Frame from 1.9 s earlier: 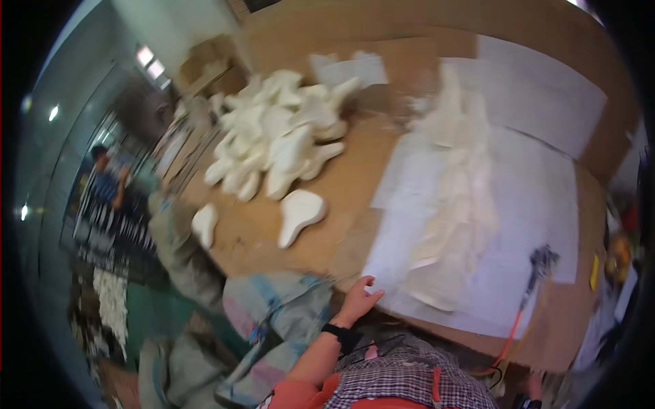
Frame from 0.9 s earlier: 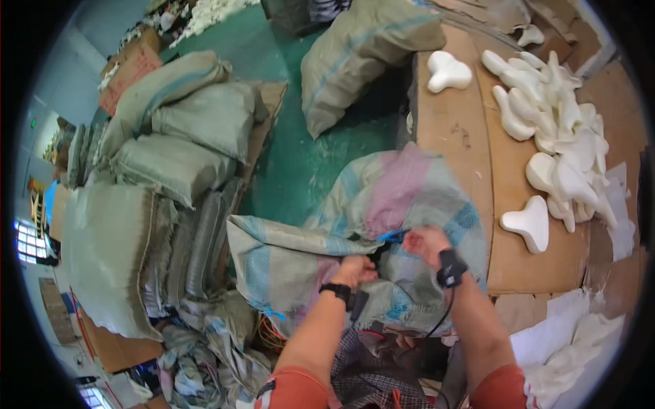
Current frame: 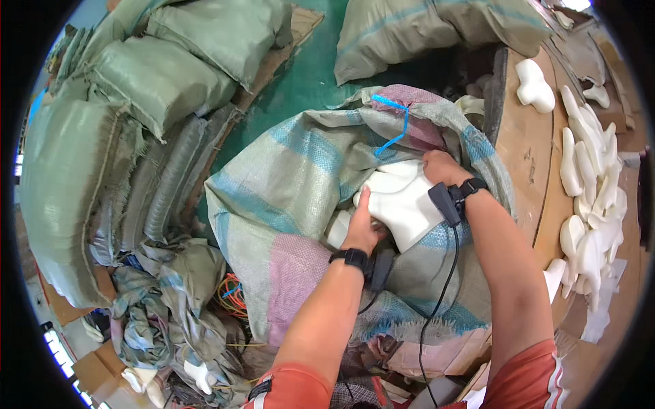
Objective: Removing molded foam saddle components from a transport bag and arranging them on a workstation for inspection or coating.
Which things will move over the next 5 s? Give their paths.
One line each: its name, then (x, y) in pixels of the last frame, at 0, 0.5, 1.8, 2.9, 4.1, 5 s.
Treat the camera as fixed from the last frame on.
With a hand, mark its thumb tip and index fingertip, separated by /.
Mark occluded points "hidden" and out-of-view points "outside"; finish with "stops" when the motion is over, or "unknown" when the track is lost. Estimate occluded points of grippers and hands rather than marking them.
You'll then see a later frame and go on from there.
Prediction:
stack of white foam saddles: (401, 202) (392, 210) (353, 218) hidden outside hidden
left hand: (370, 187)/(381, 202) (357, 208)/(358, 202) (339, 212)/(317, 186) unknown
right hand: (425, 163)/(425, 162) (409, 163)/(422, 128) (389, 191)/(379, 154) outside/(553, 408) outside outside

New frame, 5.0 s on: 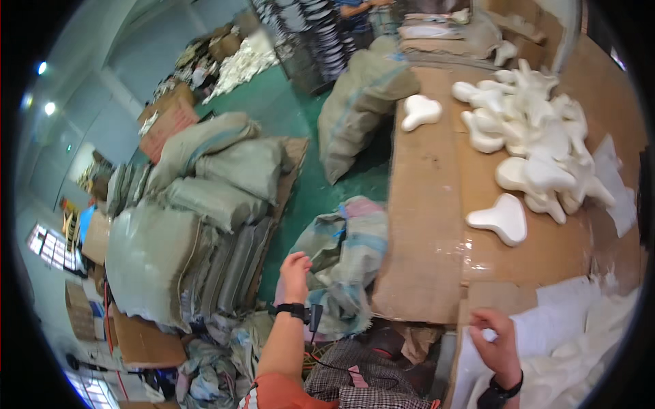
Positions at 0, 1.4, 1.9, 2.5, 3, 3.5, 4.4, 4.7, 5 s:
striped woven sack with pink patch: (343, 266) (339, 274) (352, 281) (321, 264) (322, 247) stops
stack of white foam saddles: hidden (321, 293) (321, 293) (315, 281) (320, 274) (315, 262) hidden hidden hidden
left hand: (304, 259)/(303, 253) (334, 352)/(330, 359) (347, 343)/(351, 347) (319, 323)/(319, 327) (323, 298)/(321, 308) (314, 293)/(313, 303) (538, 398)/(590, 335) unknown
right hand: (472, 330)/(474, 317) (348, 330)/(350, 333) (368, 291)/(381, 281) (343, 284)/(355, 282) (338, 275)/(343, 274) (335, 276)/(342, 275) outside outside outside

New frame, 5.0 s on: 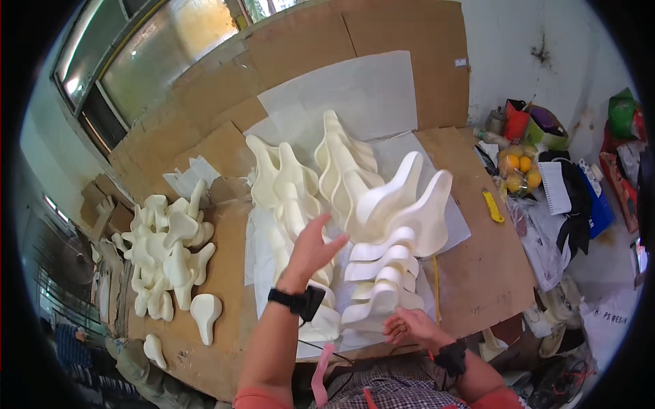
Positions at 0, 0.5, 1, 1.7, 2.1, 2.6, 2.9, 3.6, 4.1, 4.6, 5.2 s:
stack of white foam saddles: (384, 271) (380, 260) (376, 264) (377, 255) (376, 254) (375, 255) (375, 257) (372, 271) (372, 271) hidden hidden
nested pair of white foam saddles: (409, 204) (442, 202) (402, 195) (406, 190) (409, 195) (395, 139) (397, 135) (389, 145) hidden hidden hidden
left hand: (347, 237)/(328, 217) (363, 290)/(355, 286) (353, 284)/(341, 297) (357, 283)/(352, 291) (356, 284)/(352, 290) (354, 287)/(351, 291) (356, 290)/(353, 292) (350, 310)/(336, 299) outside outside outside
right hand: (398, 308)/(385, 324) (460, 222)/(464, 218) (428, 202)/(423, 204) (421, 192)/(419, 196) (414, 191)/(410, 197) (403, 137)/(402, 131) (410, 139)/(414, 130) (493, 252)/(499, 255) (280, 374)/(272, 372) outside outside/(356, 408)

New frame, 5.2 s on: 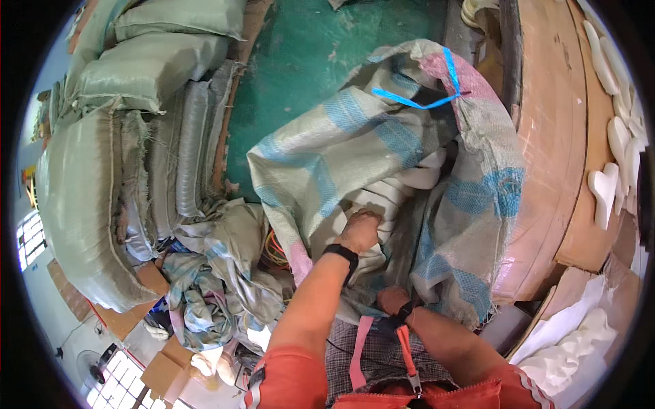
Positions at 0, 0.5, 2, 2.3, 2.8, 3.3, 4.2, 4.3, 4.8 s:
striped woven sack with pink patch: (394, 184) (363, 185) (532, 185) stops
small stack of white foam saddles: (363, 215) (345, 236) (360, 172) (386, 204) (377, 214) (435, 204) (423, 325) (487, 377) outside
stack of white foam saddles: (407, 182) (407, 182) (420, 170) (423, 155) (426, 138) (403, 144) hidden hidden hidden
left hand: (367, 232)/(372, 228) (351, 255)/(349, 254) (333, 182)/(328, 147) (339, 187)/(346, 173) (306, 197)/(338, 185) (373, 193)/(392, 186) unknown
right hand: (381, 301)/(383, 298) (368, 256)/(369, 251) (420, 111)/(416, 102) (435, 120)/(428, 110) (435, 97)/(430, 87) (432, 116)/(431, 108) unknown

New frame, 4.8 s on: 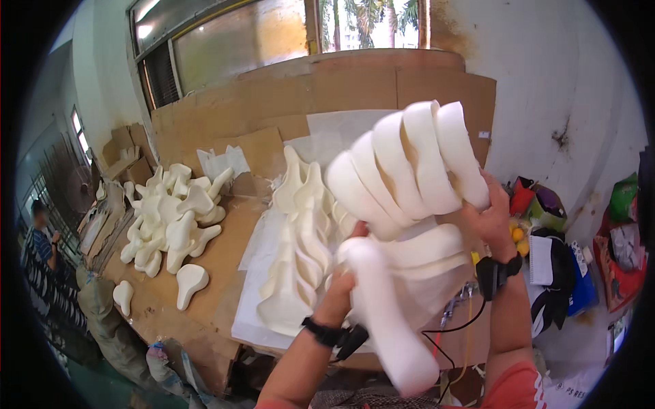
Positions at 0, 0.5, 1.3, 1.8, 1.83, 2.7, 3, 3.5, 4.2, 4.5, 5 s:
small stack of white foam saddles: (404, 291) (321, 301) (417, 312) (417, 312) (417, 312) (417, 312) (417, 312) (417, 312) (415, 278) (431, 268) (430, 264)
stack of white foam saddles: (409, 169) (427, 229) (403, 237) (422, 238) (419, 235) (411, 214) (417, 208) stops
white foam saddle: hidden hidden hidden hidden hidden (397, 196) (375, 188) (342, 235) (369, 268) (387, 257) (314, 237)
white foam saddle: hidden hidden hidden (459, 245) (457, 241) (432, 209) (480, 243) (439, 254) (433, 207) stops
white foam saddle: hidden hidden (449, 305) (449, 305) (449, 305) (449, 305) (449, 305) (449, 305) (449, 305) (449, 305) (430, 326)
left hand: (355, 264)/(359, 234) (363, 204)/(381, 207) (432, 242)/(423, 245) (400, 217)/(393, 213) (397, 218)/(392, 211) (384, 208)/(379, 203) (357, 209)/(353, 202) (336, 266)/(332, 247) (348, 287)/(346, 276) (362, 278)/(359, 265) (307, 273)/(310, 258)
right hand: (460, 205)/(466, 176) (468, 244)/(468, 226) (454, 239)/(462, 236) (459, 245)/(459, 240) (459, 243)/(462, 236) (457, 216)/(461, 195) (502, 246)/(505, 232) (463, 262)/(467, 242) (415, 262)/(414, 252) (439, 248)/(443, 243) (455, 337)/(440, 315)

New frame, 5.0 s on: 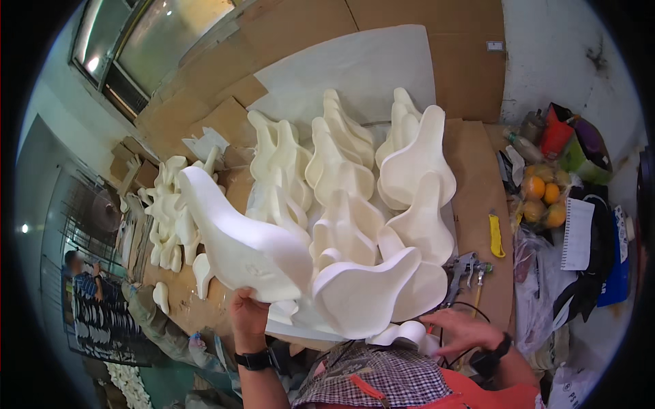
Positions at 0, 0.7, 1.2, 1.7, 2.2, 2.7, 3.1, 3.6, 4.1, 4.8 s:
white foam saddle: (251, 245) (256, 278) (267, 269) (266, 273) (256, 277) (272, 285) (249, 270) (265, 291) (273, 287) (220, 247)
white foam saddle: (404, 335) (412, 333) (441, 316) (390, 313) (380, 274) (380, 274) (380, 274) (380, 274) (380, 274) (390, 269)
metal spray gun: (467, 271) (467, 271) (467, 271) (467, 271) (467, 271) (477, 271) (458, 368) outside outside outside
left hand: (245, 291)/(251, 269) (260, 313)/(262, 292) (266, 303)/(270, 284) (261, 304)/(265, 284) (258, 311)/(263, 292) (264, 304)/(265, 295) (249, 296)/(246, 275) (270, 303)/(262, 270) (270, 296)/(264, 267) (365, 253)/(361, 238)
right hand: (432, 355)/(421, 322) (436, 338)/(428, 316) (480, 304)/(462, 290) (411, 296)/(411, 292) (464, 253)/(470, 248) (471, 293)/(486, 267) (445, 380)/(471, 356) outside outside outside

